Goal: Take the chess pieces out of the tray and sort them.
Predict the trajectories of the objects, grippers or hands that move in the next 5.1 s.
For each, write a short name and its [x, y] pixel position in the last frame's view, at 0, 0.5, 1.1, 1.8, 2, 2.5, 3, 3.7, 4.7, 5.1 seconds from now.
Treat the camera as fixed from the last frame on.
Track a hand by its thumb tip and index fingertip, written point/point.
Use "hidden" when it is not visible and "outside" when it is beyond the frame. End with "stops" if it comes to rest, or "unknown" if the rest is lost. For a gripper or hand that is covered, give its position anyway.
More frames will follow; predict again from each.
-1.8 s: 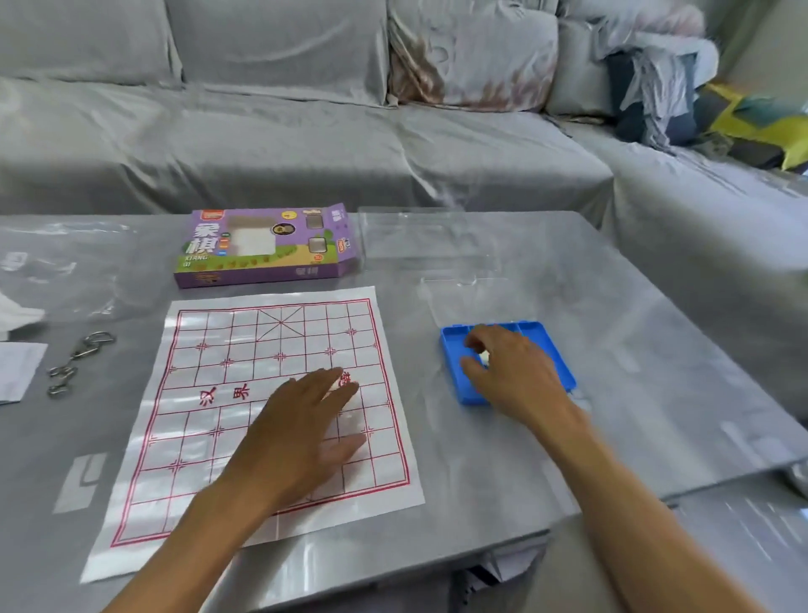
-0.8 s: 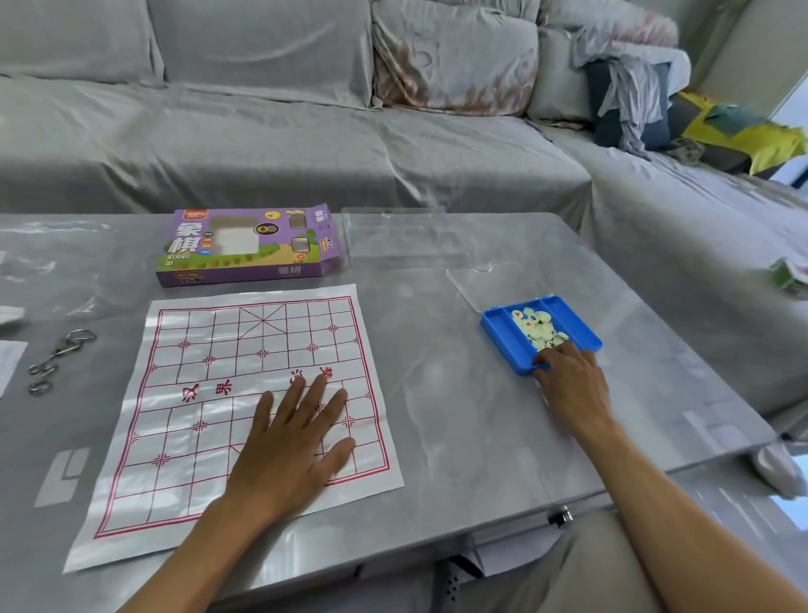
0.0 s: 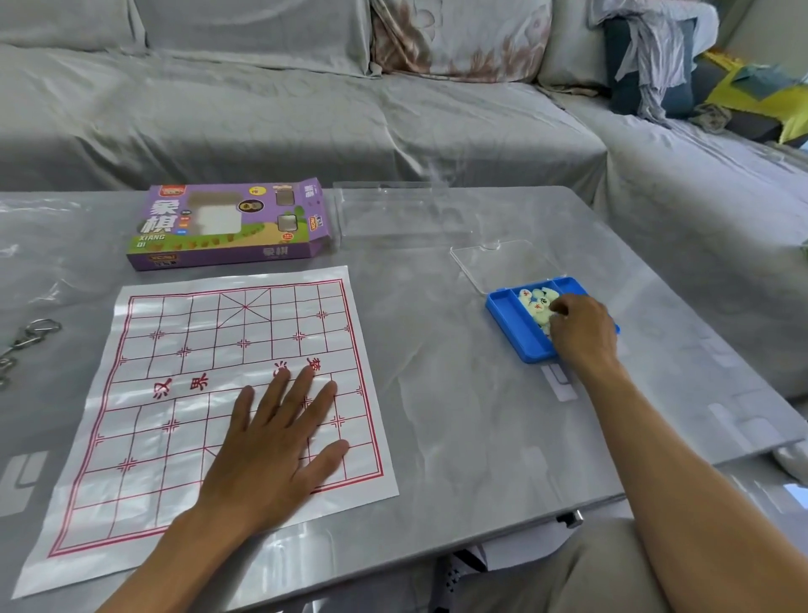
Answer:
right hand: [561, 309]/[551, 303] [508, 294]/[497, 292] [511, 300]/[514, 297] [554, 312]/[540, 306] [552, 299]/[538, 294] [476, 301]/[468, 301] [574, 330]/[567, 319] [524, 298]/[516, 290] [539, 311]/[546, 296] [537, 311]/[542, 301]

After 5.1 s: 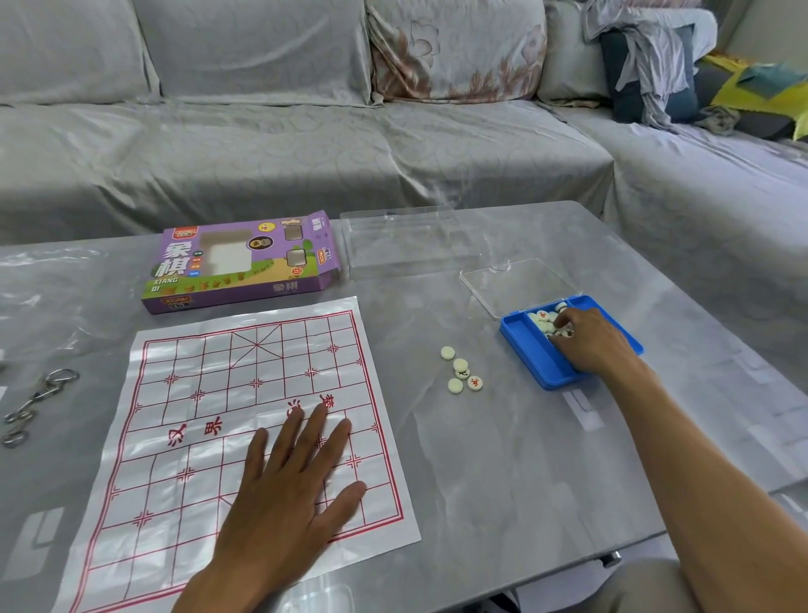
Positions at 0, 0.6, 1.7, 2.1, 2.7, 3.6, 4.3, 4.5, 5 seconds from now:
right hand: [553, 333]/[557, 322] [561, 334]/[570, 331] [568, 335]/[562, 330] [558, 338]/[561, 338] [479, 333]/[476, 331] [561, 347]/[560, 342] [552, 348]/[556, 345] [560, 331]/[561, 328] [440, 353]/[441, 348]

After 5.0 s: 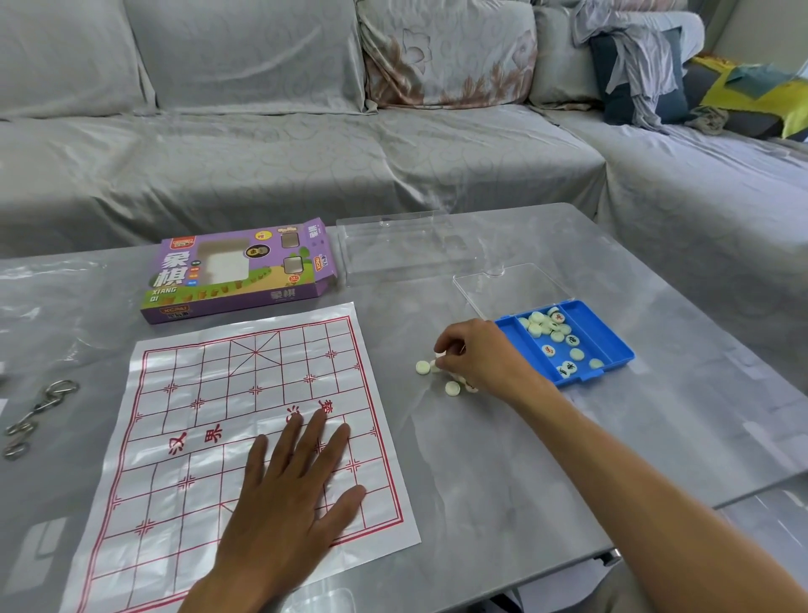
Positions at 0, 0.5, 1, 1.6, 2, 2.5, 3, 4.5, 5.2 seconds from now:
cream chess piece with black character: [439, 358] [412, 382] stops
right hand: [437, 356]/[437, 351] [551, 334]/[548, 327] [565, 344]/[554, 333] [443, 360]/[445, 360] [555, 341]/[555, 341] [480, 341]/[482, 348] [559, 364]/[547, 352] [548, 348]/[541, 342] [479, 343]/[460, 339]

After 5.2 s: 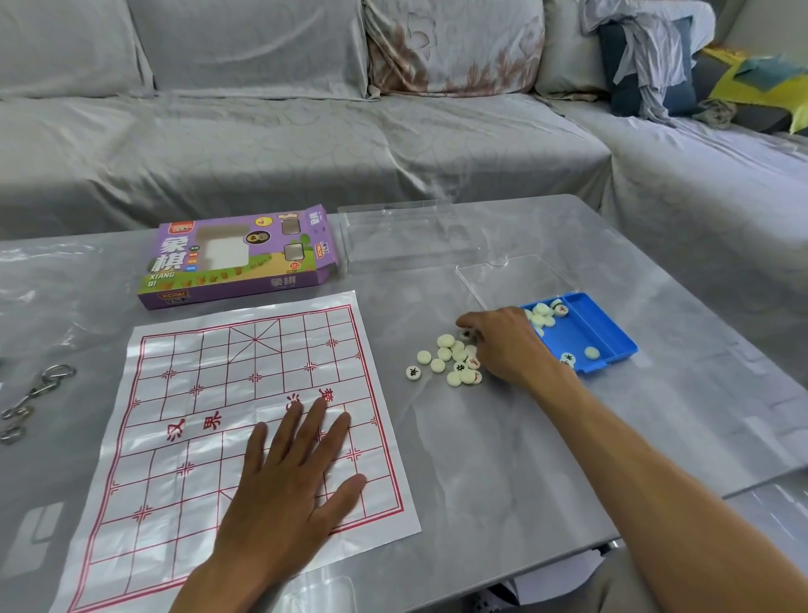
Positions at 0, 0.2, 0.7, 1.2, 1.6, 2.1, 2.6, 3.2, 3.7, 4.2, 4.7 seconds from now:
right hand: [482, 334]/[462, 329] [549, 317]/[531, 306] [565, 361]/[555, 357] [451, 370]/[444, 369] [567, 353]/[567, 354] [524, 336]/[524, 333] [554, 339]/[554, 339] [560, 358]/[557, 358] [505, 333]/[504, 324] [584, 336]/[594, 332] [560, 351]/[558, 350]

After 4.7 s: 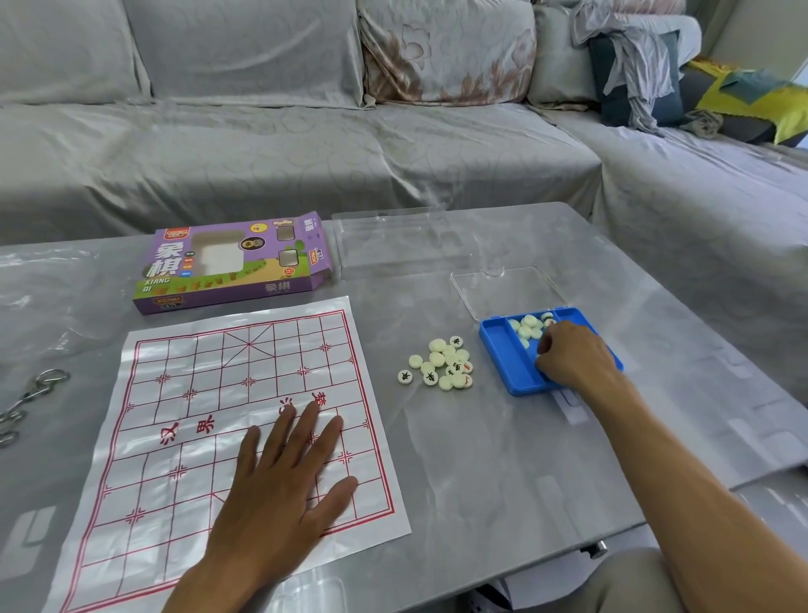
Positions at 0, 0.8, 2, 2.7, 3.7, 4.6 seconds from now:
right hand: [549, 355]/[547, 354] [527, 333]/[513, 327] [521, 345]/[515, 330] [473, 334]/[475, 337] [522, 341]/[523, 338] [443, 346]/[441, 337]

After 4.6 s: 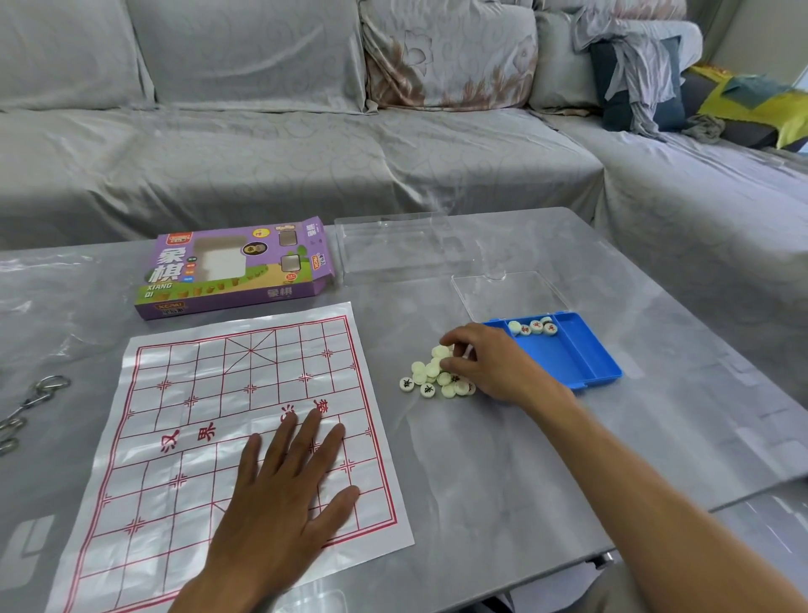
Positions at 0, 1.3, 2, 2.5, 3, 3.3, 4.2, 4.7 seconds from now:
cream chess piece with red character: hidden hidden hidden hidden [479, 330] [454, 364] stops
right hand: [446, 352]/[444, 343] [501, 327]/[500, 328] [534, 343]/[518, 330] [520, 339]/[514, 332] [478, 333]/[480, 334] [491, 321]/[488, 323] [522, 337]/[520, 332] [442, 354]/[438, 350]

